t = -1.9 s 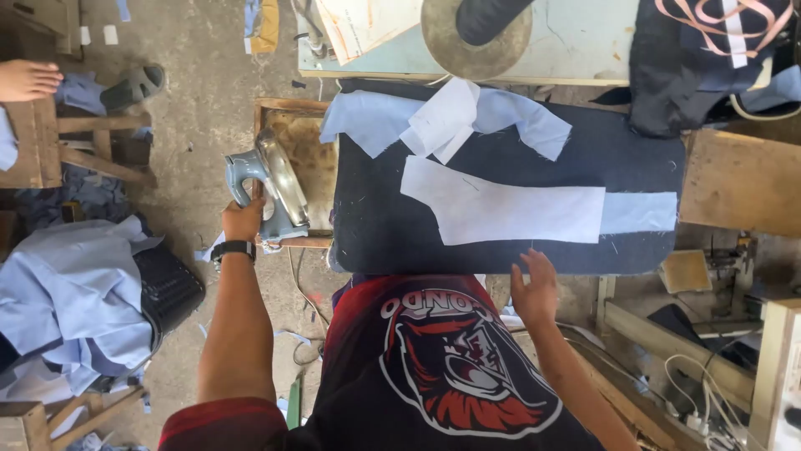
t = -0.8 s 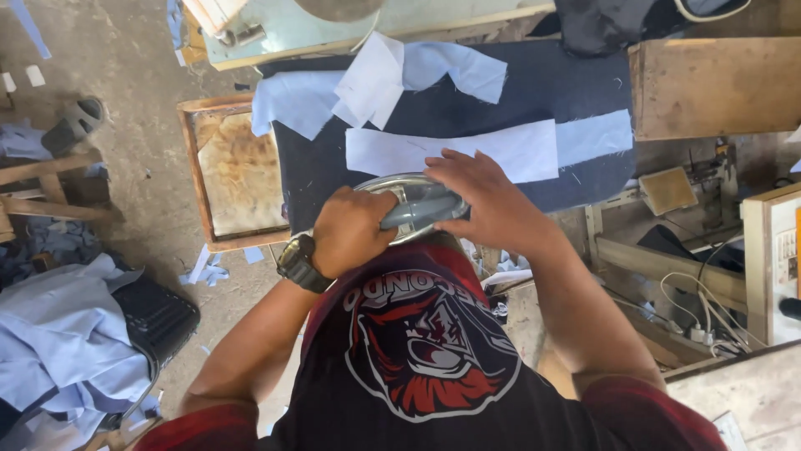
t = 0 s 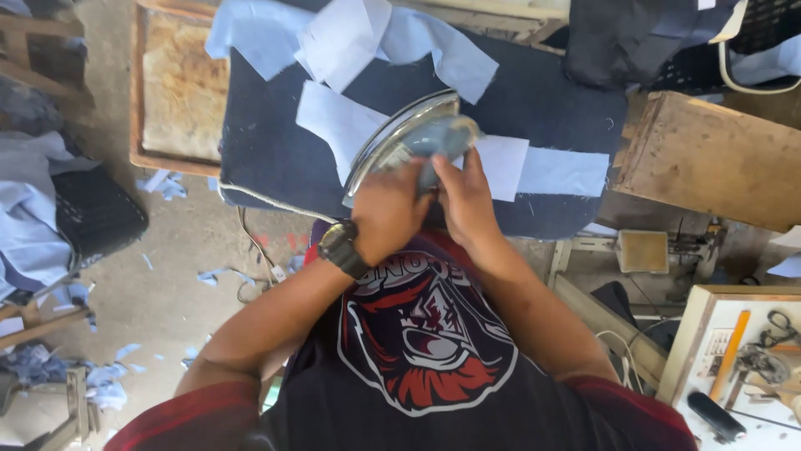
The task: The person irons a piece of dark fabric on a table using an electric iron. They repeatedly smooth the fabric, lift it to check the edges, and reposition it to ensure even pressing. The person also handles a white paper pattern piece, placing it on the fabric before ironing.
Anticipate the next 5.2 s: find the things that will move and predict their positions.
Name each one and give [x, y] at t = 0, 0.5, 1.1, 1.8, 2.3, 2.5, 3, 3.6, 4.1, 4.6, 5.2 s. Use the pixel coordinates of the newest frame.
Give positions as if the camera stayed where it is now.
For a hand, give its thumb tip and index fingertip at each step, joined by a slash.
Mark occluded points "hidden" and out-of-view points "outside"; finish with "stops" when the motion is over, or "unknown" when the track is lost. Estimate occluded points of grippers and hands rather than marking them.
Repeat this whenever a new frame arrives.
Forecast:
electric iron: [413, 148] [494, 168] [462, 188] [400, 170] [362, 172] [355, 169] [339, 148] [339, 151] [342, 158] [338, 148] [338, 147]
left hand: [433, 197]/[422, 164] [519, 205]/[515, 194] [404, 184]/[410, 158] [351, 146]/[338, 110] [340, 137]/[335, 102] [332, 124]/[335, 92] [319, 104]/[315, 83] [310, 98]/[313, 92] [303, 97]/[310, 103] [316, 100]/[310, 95] [311, 101]/[312, 96]
right hand: [435, 156]/[451, 133] [497, 164]/[550, 188] [457, 167]/[468, 158] [385, 151]/[410, 140] [347, 156]/[376, 148] [345, 149]/[372, 143] [327, 126]/[355, 123] [331, 127]/[351, 125] [333, 134]/[352, 134] [325, 125]/[352, 123] [321, 126]/[350, 123]

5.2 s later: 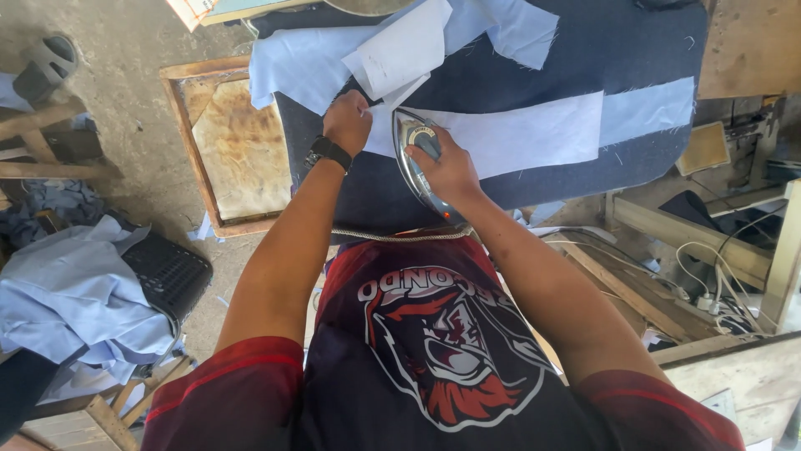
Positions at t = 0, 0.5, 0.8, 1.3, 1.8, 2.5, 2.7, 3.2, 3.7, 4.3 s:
electric iron: [424, 160] [408, 155] [383, 141] [436, 153] [541, 148] [618, 144] [623, 136] [627, 139] [626, 138] [625, 148]
left hand: [364, 113]/[364, 108] [365, 108]/[359, 111] [344, 120]/[345, 120] [406, 148]/[408, 131] [465, 144]/[431, 119] [477, 132]/[431, 116] [468, 131]/[420, 118] stops
right hand: [406, 146]/[427, 130] [389, 134]/[414, 119] [359, 122]/[385, 107] [423, 129]/[445, 117] [536, 124]/[548, 120] [630, 117]/[631, 119] [636, 108]/[635, 111] [643, 113]/[662, 99] [637, 113]/[662, 90] [628, 127]/[637, 120]

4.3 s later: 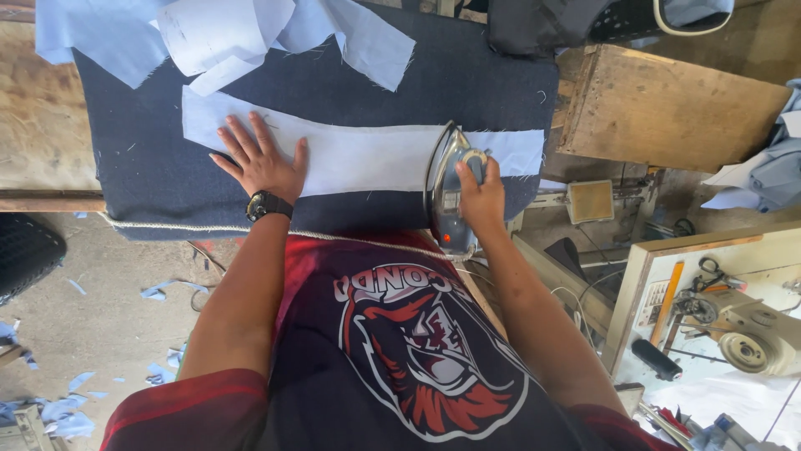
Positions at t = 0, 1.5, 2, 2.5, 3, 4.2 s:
electric iron: [454, 187] [370, 172] [364, 187] [275, 175] [278, 171] [185, 153]
left hand: [303, 139]/[250, 112] [262, 135]/[218, 104] [223, 131]/[183, 95] [240, 135]/[221, 100] [160, 88]/[148, 86] [154, 149]/[140, 136]
right hand: [453, 165]/[472, 161] [362, 158]/[391, 139] [356, 170]/[383, 178] [263, 153]/[297, 160] [261, 152]/[297, 156] [154, 123]/[201, 90]

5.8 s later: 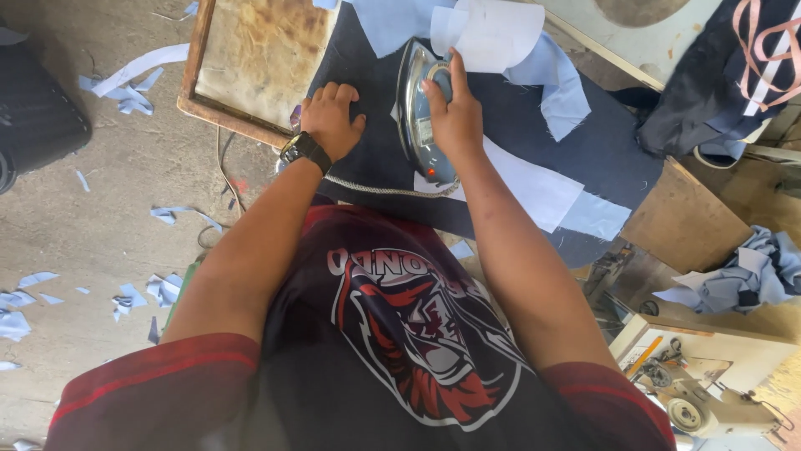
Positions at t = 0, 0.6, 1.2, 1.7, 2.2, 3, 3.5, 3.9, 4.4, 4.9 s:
electric iron: [427, 115] [437, 132] [465, 148] [459, 193] [483, 196] [527, 194] [575, 232] [577, 241] [562, 207] [532, 197]
left hand: [361, 118]/[353, 101] [361, 118]/[355, 101] [423, 137]/[424, 103] [413, 125]/[412, 91] [451, 140]/[449, 121] [482, 158]/[460, 129] [486, 158]/[463, 129] [487, 157]/[461, 129] [473, 156]/[447, 128] [459, 156]/[431, 130]
right hand: [423, 81]/[450, 48] [441, 103]/[466, 74] [475, 115]/[497, 92] [459, 181]/[468, 153] [482, 182]/[495, 153] [535, 177]/[547, 153] [601, 216]/[618, 206] [594, 227]/[599, 214] [559, 196]/[579, 177] [523, 201]/[540, 178]

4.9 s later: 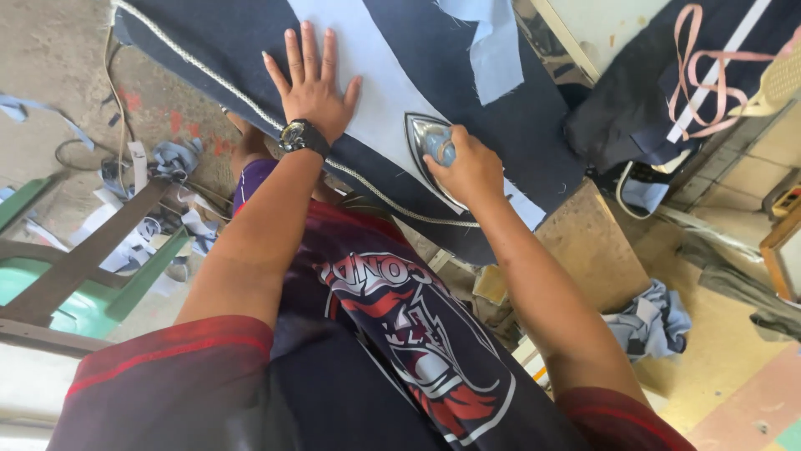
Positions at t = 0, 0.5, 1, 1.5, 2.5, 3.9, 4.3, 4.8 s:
electric iron: [439, 157] [398, 97] [391, 81] outside [331, 8] [371, 139] [338, 57] [361, 113]
left hand: [360, 76]/[329, 29] [332, 80]/[293, 34] [316, 88]/[277, 44] [309, 92]/[270, 46] [313, 99]/[272, 51] [285, 99]/[273, 54] [298, 94]/[269, 53] [314, 96]/[272, 51]
right hand: [427, 158]/[453, 137] [383, 90]/[410, 62] [374, 72]/[402, 46] outside outside [357, 136]/[384, 109] [321, 34]/[348, 14] [347, 107]/[378, 86]

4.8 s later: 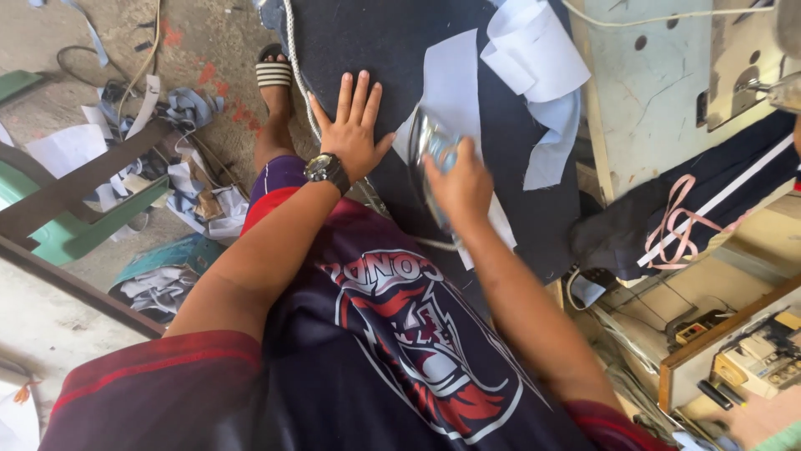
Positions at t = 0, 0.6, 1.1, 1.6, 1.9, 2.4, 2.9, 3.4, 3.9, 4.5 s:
electric iron: [434, 165] [443, 90] [453, 116] [475, 48] [459, 136] [471, 140] [480, 231] [482, 190] [498, 265] [484, 291]
left hand: [395, 133]/[378, 84] [391, 135]/[381, 78] [391, 130]/[426, 65] [394, 133]/[423, 65] [393, 134]/[422, 65] [428, 122]/[436, 72] [465, 153]/[472, 112] [459, 142]/[461, 98] [478, 196]/[481, 155] [469, 165]/[460, 120]
right hand: [425, 156]/[457, 150] [438, 75]/[478, 57] [451, 103]/[486, 98] [474, 20]/[513, 19] [456, 123]/[483, 133] [471, 117]/[500, 121] [478, 219]/[502, 224] [478, 172]/[507, 170] [500, 250]/[518, 260] [494, 278]/[507, 287]

